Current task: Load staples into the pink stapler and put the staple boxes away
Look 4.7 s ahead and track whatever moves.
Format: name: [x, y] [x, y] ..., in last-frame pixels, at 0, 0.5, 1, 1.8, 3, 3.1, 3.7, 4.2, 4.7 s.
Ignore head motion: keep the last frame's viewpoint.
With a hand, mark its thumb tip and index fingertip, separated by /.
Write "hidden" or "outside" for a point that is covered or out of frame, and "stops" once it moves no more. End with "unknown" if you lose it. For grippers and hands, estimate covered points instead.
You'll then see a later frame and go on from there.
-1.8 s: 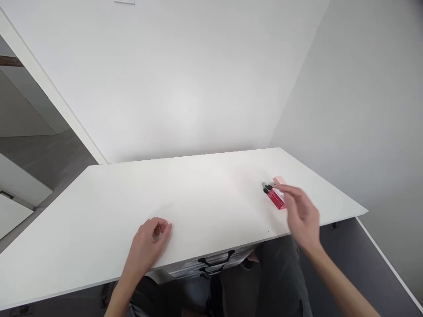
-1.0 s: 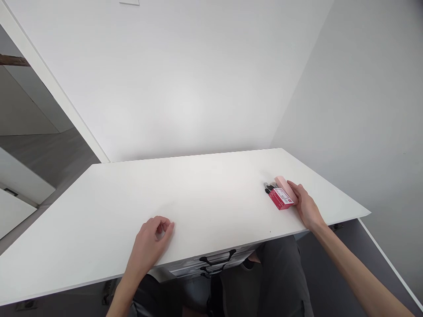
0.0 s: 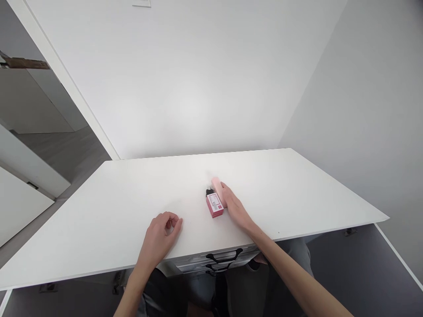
pink stapler: [219, 189] [206, 193] [205, 196] stops
red and white staple box: [214, 211] [202, 215] [199, 216] [135, 200] [136, 196] stops
red and white staple box: [214, 207] [202, 211] [199, 212] [132, 196] [117, 206] [117, 208] [119, 208] [122, 203] [127, 201]
red and white staple box: [215, 202] [204, 206] [199, 207] [130, 192] [113, 202] [113, 204] [104, 219] [110, 211] [116, 208]
black binder clips: [210, 191] [188, 198] stops
left hand: [181, 219]/[177, 227] [200, 223]/[190, 207] [204, 219]/[193, 198] [143, 200]/[127, 188] [129, 205]/[105, 197] [129, 207]/[106, 197] [117, 219]/[105, 202] [123, 210]/[107, 197] [165, 213]/[164, 197]
right hand: [225, 188]/[220, 181] [222, 194]/[216, 186] [218, 198]/[212, 190] [218, 200]/[213, 194] [218, 203]/[214, 196] stops

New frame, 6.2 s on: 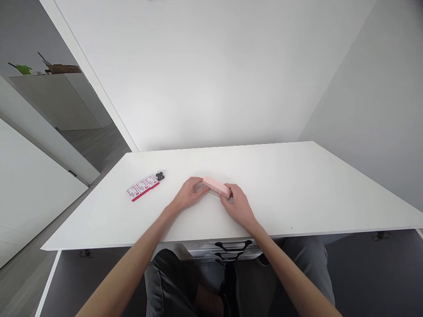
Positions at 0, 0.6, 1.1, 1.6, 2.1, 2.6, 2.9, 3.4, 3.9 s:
left hand: [208, 187]/[209, 183] [211, 190]/[211, 188] [212, 187]/[211, 188] [215, 192]/[214, 191] [216, 193]/[216, 192] [216, 193]/[215, 192] [215, 191]/[212, 192] [206, 178]/[205, 179] [196, 170]/[193, 172]
right hand: [224, 195]/[222, 189] [212, 189]/[214, 186] [214, 185]/[216, 185] [216, 183]/[216, 182] [215, 184]/[215, 182] [215, 185]/[214, 181] [216, 185]/[215, 182] [216, 184]/[216, 181] [219, 183]/[219, 179]

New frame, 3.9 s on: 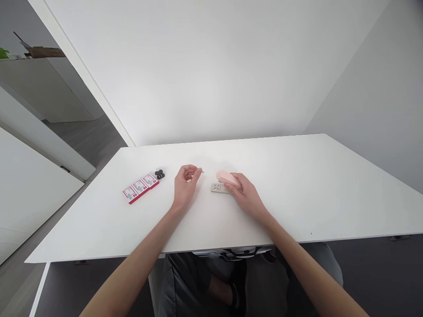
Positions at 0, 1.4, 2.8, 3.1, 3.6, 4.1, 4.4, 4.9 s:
pink stapler: [226, 181] [221, 180] [182, 167] stops
red and white staple box: [151, 180] [151, 180] [150, 183] [153, 184] [204, 208] [231, 204] stops
small strip of staples: [202, 171] [230, 179] [235, 177] [236, 178] hidden hidden hidden hidden
left hand: [202, 169]/[197, 170] [210, 177]/[209, 174] [161, 185]/[147, 167] [160, 187]/[152, 175] [214, 220]/[201, 192] [239, 215]/[225, 185] [225, 197]/[223, 193] [226, 194]/[221, 194]
right hand: [228, 184]/[227, 178] [235, 182]/[230, 180] [238, 179]/[235, 179] [238, 179]/[235, 180] [237, 202]/[230, 203] [241, 205]/[233, 207] [243, 204]/[237, 207] [248, 202]/[241, 204]

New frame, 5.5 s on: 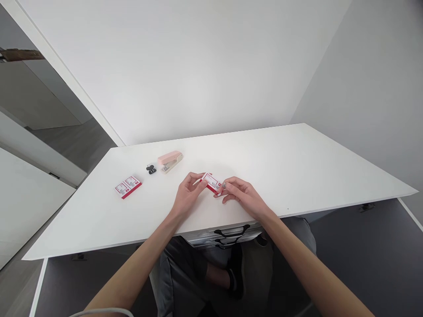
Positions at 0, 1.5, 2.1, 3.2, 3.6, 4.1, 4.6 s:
left hand: [206, 180]/[204, 180] [203, 177]/[201, 177] [203, 178]/[200, 175] [198, 176]/[196, 173] [202, 177]/[199, 174] [199, 175]/[197, 173] [208, 182]/[205, 170]
right hand: [227, 184]/[222, 189] [229, 182]/[223, 187] [230, 182]/[224, 186] [230, 182]/[225, 186] [226, 184]/[223, 184] [226, 182]/[221, 178] [230, 179]/[226, 179]

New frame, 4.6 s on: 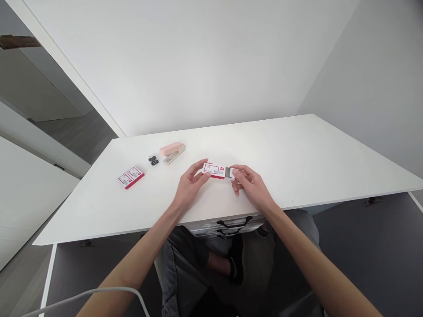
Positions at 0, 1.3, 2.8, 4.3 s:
red and white staple box: [215, 171] [219, 173] [217, 174] [134, 188]
left hand: [210, 173]/[208, 161] [214, 177]/[214, 165] [214, 177]/[209, 161] [180, 199]/[181, 189]
right hand: [234, 170]/[229, 170] [232, 173]/[224, 170] [228, 176]/[222, 167] [225, 183]/[219, 184]

